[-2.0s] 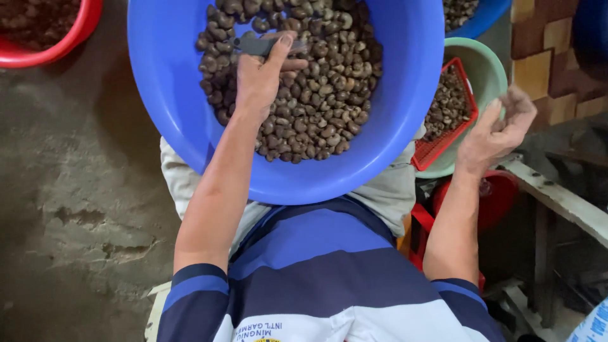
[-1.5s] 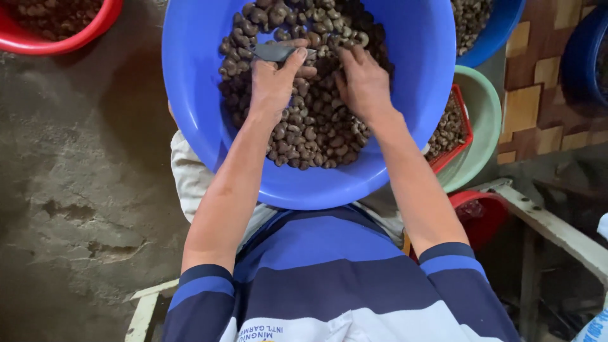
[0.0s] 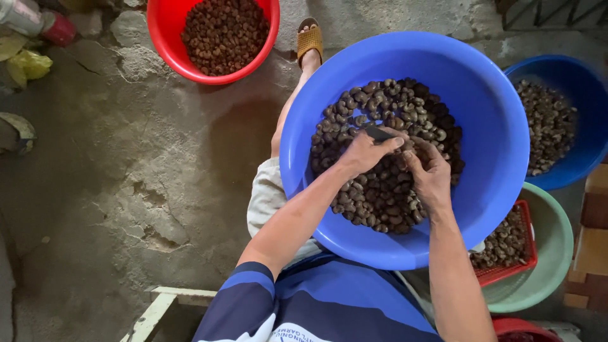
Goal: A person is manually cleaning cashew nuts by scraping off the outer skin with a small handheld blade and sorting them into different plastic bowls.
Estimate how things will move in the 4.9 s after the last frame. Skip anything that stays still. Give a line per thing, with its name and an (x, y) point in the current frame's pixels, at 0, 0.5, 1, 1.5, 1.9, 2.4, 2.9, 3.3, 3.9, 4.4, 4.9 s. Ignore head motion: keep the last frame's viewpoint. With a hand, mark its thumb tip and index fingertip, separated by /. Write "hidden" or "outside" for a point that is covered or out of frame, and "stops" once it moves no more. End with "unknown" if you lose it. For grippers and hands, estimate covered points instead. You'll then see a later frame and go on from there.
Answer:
small dark blade: (382, 135) (384, 137) (384, 138) (383, 137) (385, 140) (381, 139) (384, 140) (378, 133) (375, 131) (370, 128) (368, 126)
cashew nut: (408, 145) (408, 150) (404, 151) (405, 150) (406, 152) (407, 150) (411, 151) (421, 147) (570, 226) hidden hidden
left hand: (401, 139)/(405, 134) (403, 142)/(407, 135) (402, 144)/(409, 141) (401, 144)/(407, 142) (403, 145)/(407, 137) (404, 143)/(407, 136) (407, 144)/(413, 139) (399, 136)/(405, 130) (393, 136)/(401, 133) (389, 130)/(393, 126) (387, 126)/(390, 120)
right hand: (406, 154)/(412, 139) (399, 156)/(411, 138) (400, 157)/(408, 143) (404, 158)/(410, 141) (401, 156)/(407, 143) (408, 154)/(410, 143) (406, 152)/(407, 145) (417, 153)/(419, 148) (567, 224)/(569, 226) (421, 158)/(429, 147) (379, 168)/(386, 162)

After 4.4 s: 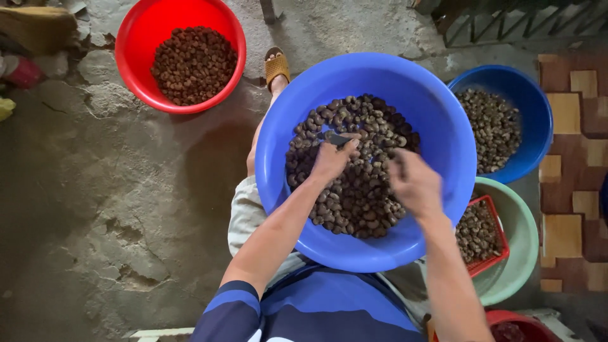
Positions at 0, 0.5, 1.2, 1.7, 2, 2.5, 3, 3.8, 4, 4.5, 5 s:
small dark blade: (338, 140) (337, 138) (336, 140) (349, 146) stops
left hand: (356, 140)/(359, 136) (353, 137)/(356, 131) (352, 140)/(353, 135) (368, 145)/(370, 142) stops
right hand: (387, 163)/(392, 152) (352, 177)/(358, 171) (356, 180)/(360, 176) (375, 156)/(375, 149) (370, 155)/(371, 149) (379, 155)/(373, 151) (377, 156)/(380, 146) (372, 155)/(378, 144) (370, 156)/(377, 145) (370, 157)/(376, 145) (367, 159)/(375, 150)

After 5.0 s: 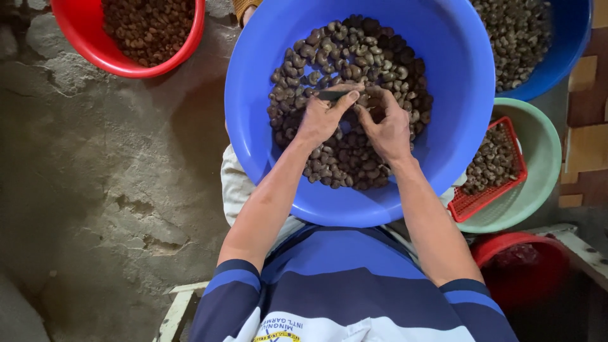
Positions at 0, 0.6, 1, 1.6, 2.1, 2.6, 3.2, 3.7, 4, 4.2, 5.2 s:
small dark blade: (333, 95) (337, 97) (337, 96) (330, 93) (326, 91) (324, 88) (316, 83) (310, 78) (314, 80) (313, 78) (328, 89)
cashew nut: (363, 99) (369, 99) (370, 95) (367, 93) (369, 93) (511, 130) hidden hidden hidden hidden hidden
left hand: (360, 91)/(364, 84) (362, 93)/(369, 84) (366, 92)/(373, 83) (359, 89)/(369, 80) (353, 81)/(359, 75) (346, 87)/(350, 79) (336, 80)/(340, 71) (329, 76)/(332, 67) (333, 74)/(335, 69) (332, 72)/(333, 68) (351, 82)/(357, 73)
right hand: (358, 105)/(367, 91) (365, 104)/(368, 93) (369, 98)/(370, 86) (368, 101)/(369, 88) (372, 99)/(377, 88) (524, 132)/(530, 127) (479, 109)/(481, 97) (347, 89)/(348, 69) (348, 93)/(350, 83) (346, 102)/(346, 84) (364, 89)/(362, 84)

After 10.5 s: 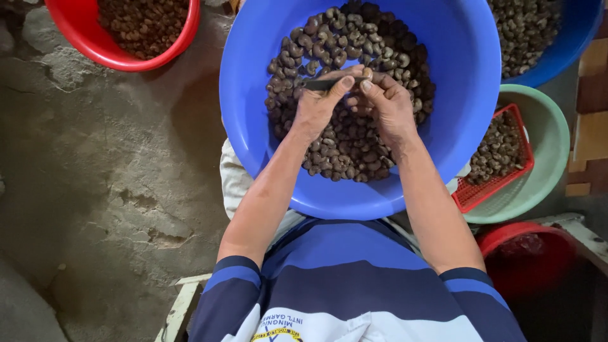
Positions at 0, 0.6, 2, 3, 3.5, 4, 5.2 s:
small dark blade: (323, 85) (314, 77) (310, 74) (324, 81) (330, 84) (327, 84) (323, 82)
left hand: (357, 77)/(364, 71) (338, 75)/(343, 67) (333, 70)/(337, 62) (348, 79)/(354, 73) (351, 84)/(355, 78) (353, 84)/(360, 77) (348, 80)/(354, 74)
right hand: (363, 82)/(361, 77) (503, 105)/(502, 104) (355, 91)/(355, 87) (357, 91)/(359, 76) (357, 94)/(356, 79) (364, 83)/(363, 71) (357, 89)/(357, 79)

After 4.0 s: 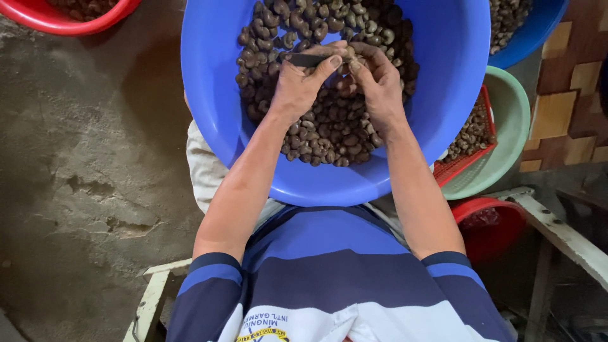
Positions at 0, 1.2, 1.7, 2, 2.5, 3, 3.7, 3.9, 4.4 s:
cashew nut: (350, 56) (348, 61) (347, 60) (348, 63) (351, 67) (350, 63) (348, 66) (347, 67) (426, 72)
left hand: (339, 61)/(346, 53) (334, 56)/(341, 49) (336, 58)/(342, 51) (341, 64)/(346, 57) (343, 67)/(349, 59) (342, 65)/(349, 57) (340, 65)/(346, 56) (338, 63)/(345, 56) (327, 57)/(331, 48)
right hand: (352, 61)/(350, 47) (345, 68)/(343, 56) (346, 67)/(342, 50) (343, 68)/(341, 52) (351, 67)/(341, 51) (343, 70)/(342, 46) (348, 73)/(338, 48) (345, 74)/(334, 55) (417, 74)/(427, 49)

